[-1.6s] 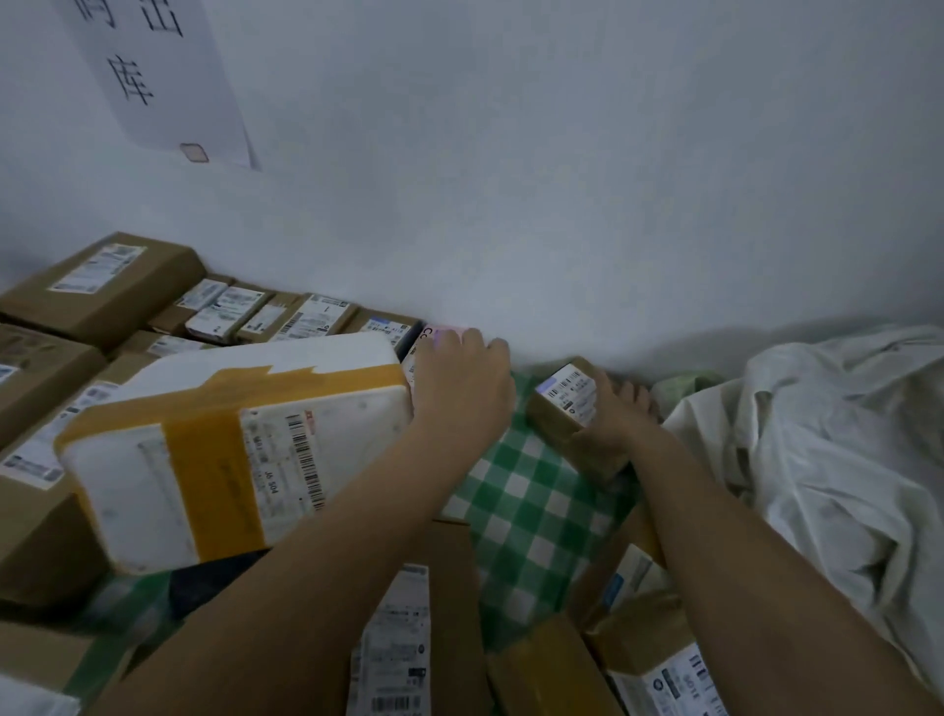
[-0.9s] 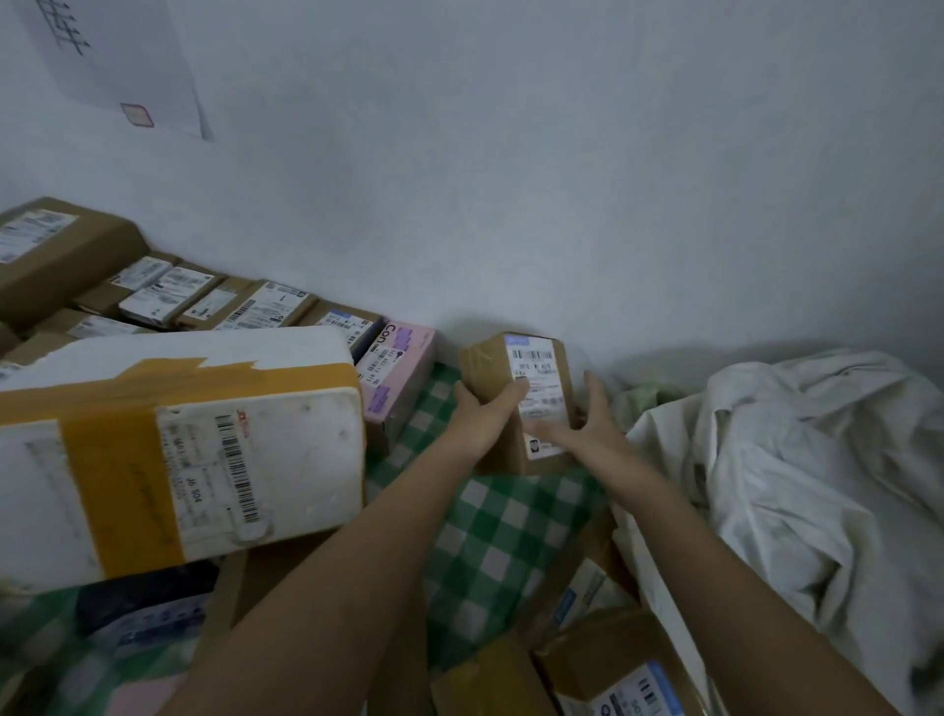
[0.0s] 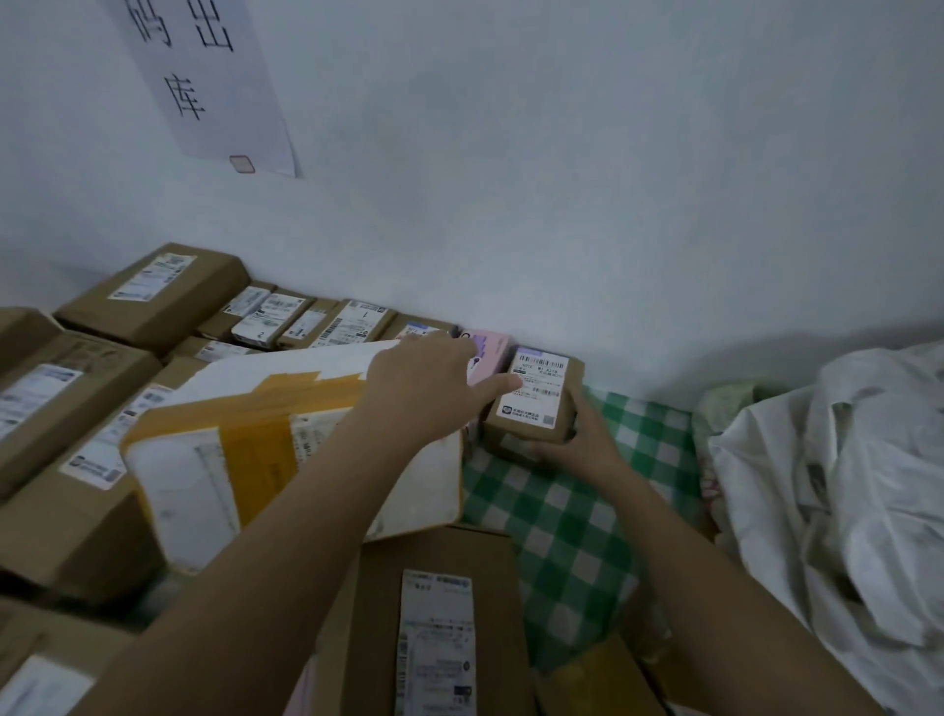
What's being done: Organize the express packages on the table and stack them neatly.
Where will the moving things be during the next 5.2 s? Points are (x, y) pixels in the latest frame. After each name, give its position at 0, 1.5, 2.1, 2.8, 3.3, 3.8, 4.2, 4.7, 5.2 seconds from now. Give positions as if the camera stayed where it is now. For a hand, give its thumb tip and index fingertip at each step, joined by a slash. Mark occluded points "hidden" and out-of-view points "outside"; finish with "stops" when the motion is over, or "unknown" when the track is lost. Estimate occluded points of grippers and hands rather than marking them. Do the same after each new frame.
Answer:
white foam box with yellow tape: (288, 450) (375, 387) (621, 401) (675, 438) (633, 437) (644, 419) (646, 411) (635, 430) (635, 430)
left hand: (520, 374)/(476, 345) (226, 359)/(241, 355) (587, 408)/(519, 371) (628, 443)/(605, 440) (602, 451)/(579, 420) (616, 453)/(604, 413) (611, 483)/(621, 457) (640, 551)/(623, 462) outside
right hand: (520, 443)/(561, 382) (491, 317)/(522, 323) (772, 305)/(819, 296) (701, 399)/(755, 356) (628, 474)/(655, 419) (659, 487)/(673, 444) (665, 479)/(670, 444) (753, 658)/(739, 592) outside

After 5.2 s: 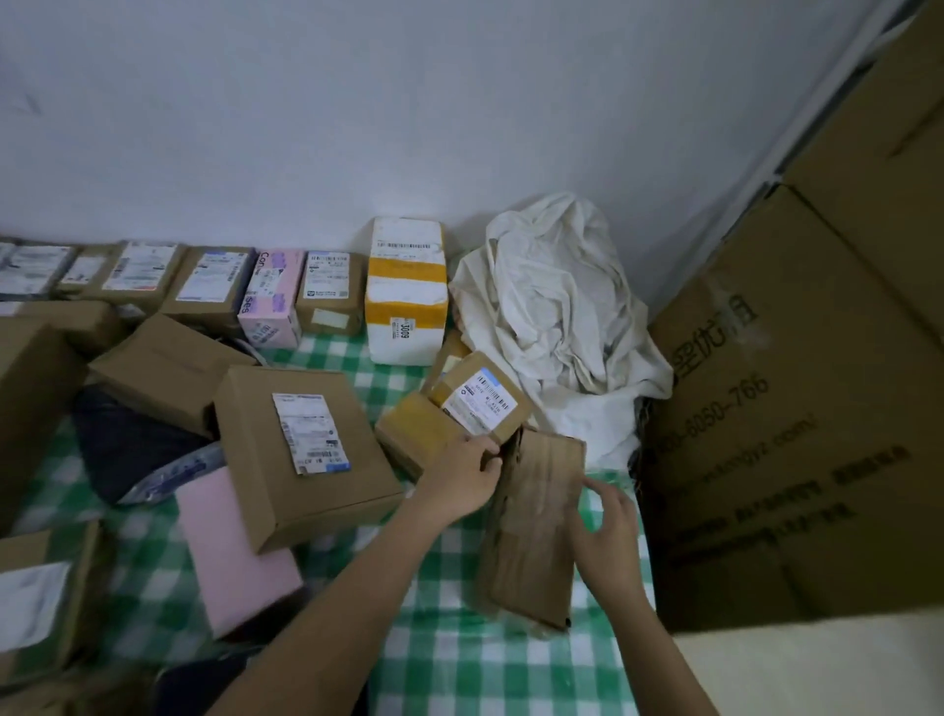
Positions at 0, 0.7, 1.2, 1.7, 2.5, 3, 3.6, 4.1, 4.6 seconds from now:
long worn brown carton with white and blue label: (533, 528) (539, 529) (535, 528) (537, 546) (558, 572) (530, 562) (542, 528) (570, 503) (582, 502)
left hand: (499, 455)/(500, 452) (519, 521)/(517, 519) (576, 560)/(483, 496) (562, 559)/(495, 505) (548, 479)/(510, 426) (490, 477)/(455, 449) (497, 474)/(449, 472) (538, 510)/(499, 459) (505, 498)/(498, 475)
right hand: (566, 508)/(582, 482) (563, 527)/(569, 512) (564, 563)/(552, 535) (558, 546)/(558, 543) (565, 590)/(566, 487) (545, 564)/(531, 488) (576, 483)/(618, 453) (603, 480)/(640, 442) (577, 490)/(583, 460)

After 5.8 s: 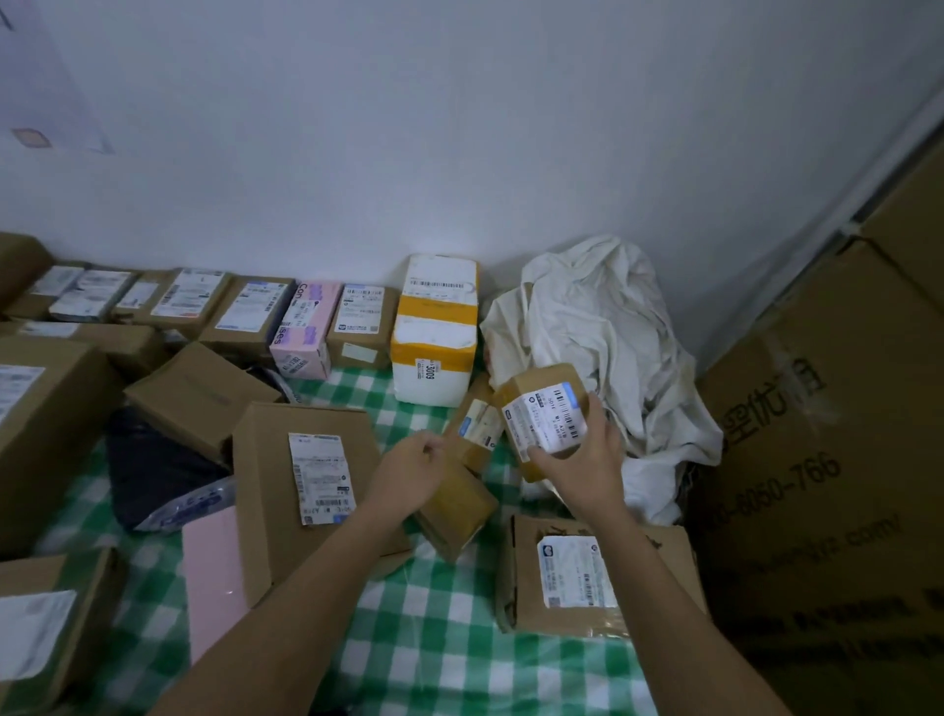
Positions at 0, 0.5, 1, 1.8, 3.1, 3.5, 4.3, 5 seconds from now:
small squat taped box with blue-cornered label: (544, 419) (589, 402) (580, 402) (577, 412) (536, 642) outside outside outside
narrow brown box with tape and label: (476, 424) (487, 409) (490, 405) (472, 421) (431, 516) (432, 541) (460, 678) outside
left hand: (438, 446)/(447, 442) (501, 443)/(464, 409) (503, 448)/(465, 400) (476, 419)/(447, 394) (457, 580)/(381, 483) (469, 617)/(384, 516) outside/(421, 667) outside/(478, 706)
right hand: (531, 447)/(593, 391) (568, 440)/(637, 385) (554, 431)/(623, 388) (564, 422)/(632, 411) (518, 668)/(608, 569) outside/(590, 650) outside/(668, 689) outside/(651, 697)

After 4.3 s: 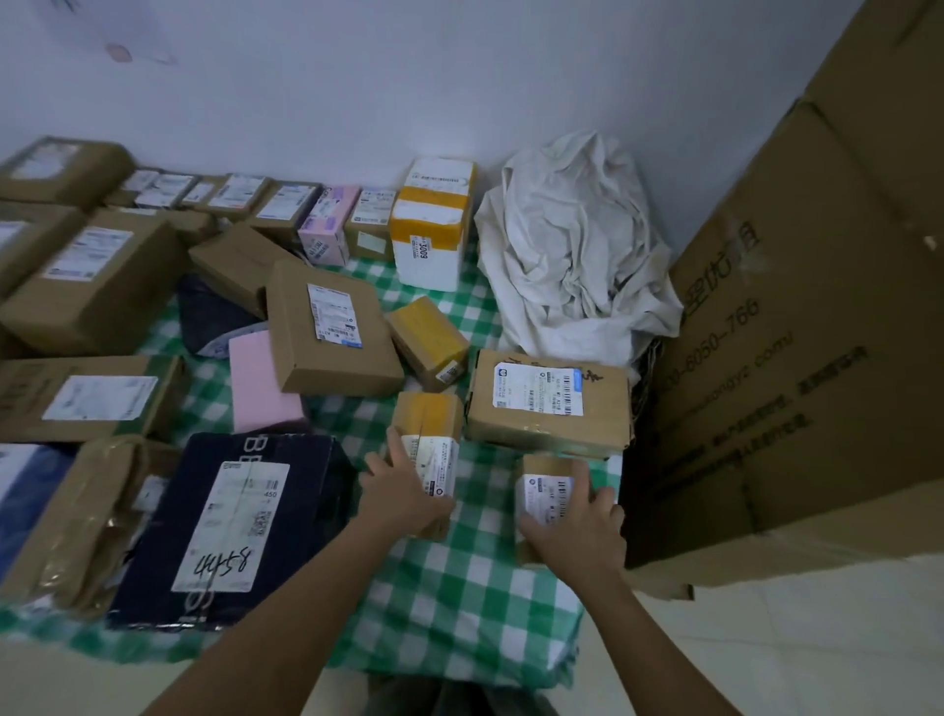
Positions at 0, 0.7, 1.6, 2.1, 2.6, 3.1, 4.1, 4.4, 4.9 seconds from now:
small squat taped box with blue-cornered label: (547, 505) (547, 491) (562, 490) hidden hidden hidden hidden hidden hidden
narrow brown box with tape and label: (425, 459) (472, 507) (515, 509) stops
small box with yellow-taped side: (428, 341) (428, 341) (428, 341) (413, 333) (414, 308) (373, 254) (383, 260) (423, 283) (452, 303)
left hand: (455, 497)/(387, 424) (487, 526)/(434, 470) (388, 385)/(391, 380) (305, 309)/(312, 303) (331, 275)/(345, 271) (334, 227)/(325, 238) (359, 245)/(340, 255) (386, 266)/(384, 294) (431, 304)/(438, 304)
right hand: (519, 507)/(579, 461) (512, 524)/(567, 470) (431, 418)/(430, 389) (404, 353)/(429, 306) (398, 309)/(439, 276) (366, 256)/(400, 231) (385, 243)/(420, 269) (416, 273)/(423, 281) (456, 309)/(458, 302)

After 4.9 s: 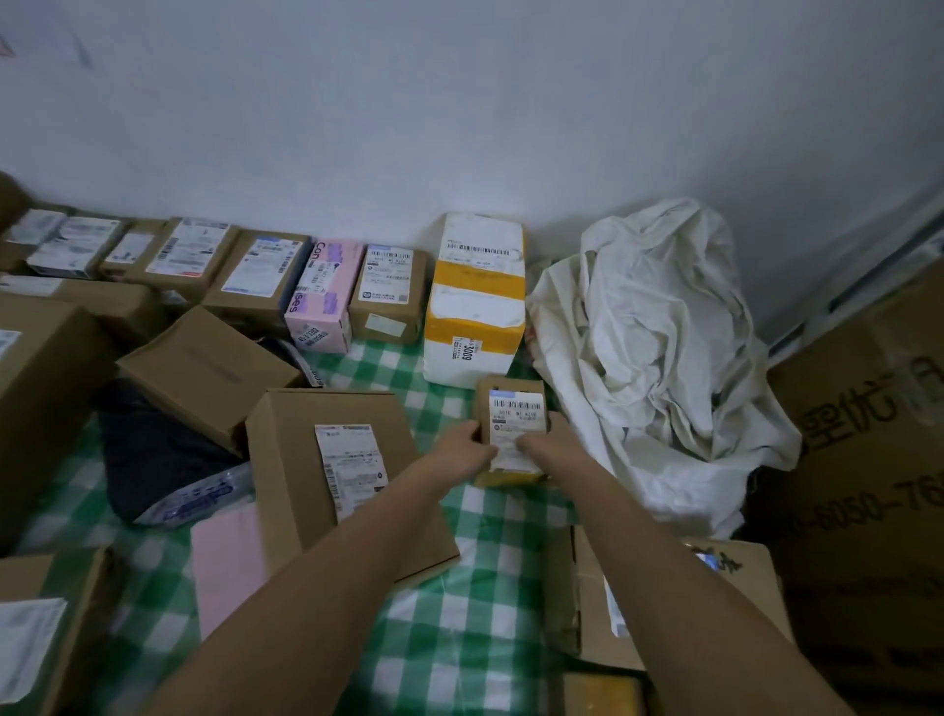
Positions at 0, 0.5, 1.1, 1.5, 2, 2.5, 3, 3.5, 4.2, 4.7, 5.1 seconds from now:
small box with yellow-taped side: (512, 430) (530, 435) stops
flat wide brown box with white label: (347, 484) (347, 484) (358, 491) (402, 456) (425, 471) (423, 470) stops
brown taped box with orange-marked label: (208, 375) (208, 375) (208, 375) (208, 375) (208, 375) (208, 375) (208, 375) (208, 375) (208, 375) (204, 379) (180, 353)
black plastic mailer bag: (167, 464) (167, 464) (167, 464) (167, 464) (167, 464) (167, 464) (167, 464) (167, 464) (167, 464) (167, 464) (150, 445)
left hand: (495, 448)/(499, 438) (463, 430)/(472, 423) (322, 458)/(261, 456) (333, 418)/(304, 405) (360, 443)/(349, 430) (377, 486)/(365, 439) (369, 520)/(363, 492) (365, 514)/(360, 476) (150, 455)/(168, 438) (161, 435)/(169, 425) (131, 390)/(162, 400)
right hand: (522, 445)/(521, 430) (500, 434)/(505, 406) (413, 478)/(433, 488) (463, 448)/(469, 461) (482, 479)/(487, 484) (463, 503)/(502, 473) (421, 566)/(436, 489) (423, 560)/(443, 498) (239, 467)/(260, 431) (197, 455)/(245, 356) (172, 406)/(240, 343)

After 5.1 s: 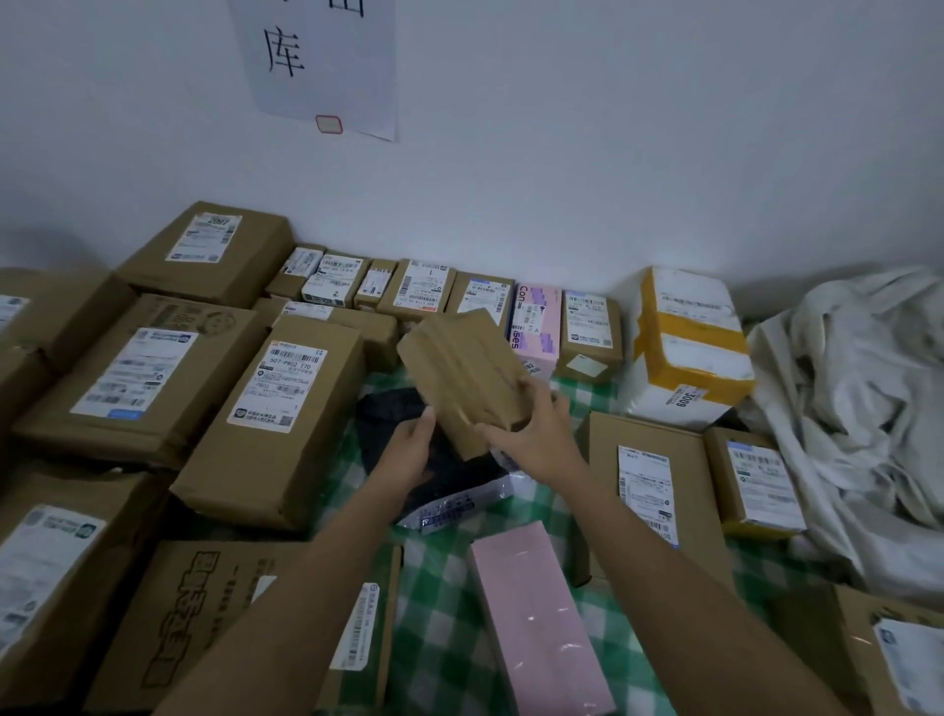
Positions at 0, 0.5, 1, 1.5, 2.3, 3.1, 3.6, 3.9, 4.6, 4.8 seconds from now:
brown taped box with orange-marked label: (466, 381) (513, 401) (553, 412) (670, 479) (558, 426) (622, 443) (642, 466) (642, 482) stops
black plastic mailer bag: (431, 458) (439, 456) (439, 456) (439, 456) (437, 442) (462, 422) (506, 393) (569, 369) (482, 369) (474, 401)
left hand: (431, 409)/(434, 419) (505, 389)/(487, 400) (598, 458)/(487, 366) (584, 470)/(573, 469) (476, 524)/(458, 477) (444, 443)/(449, 432) (458, 403)/(456, 372) (478, 361)/(488, 352) (376, 343)/(366, 342) (363, 382)/(368, 391)
right hand: (476, 427)/(516, 376) (550, 453)/(537, 432) (561, 435)/(598, 389) (699, 480)/(712, 461) (575, 423)/(599, 410) (647, 435)/(651, 441) (667, 449)/(703, 440) (584, 405)/(653, 301) (579, 358)/(577, 357) (556, 374)/(559, 368)

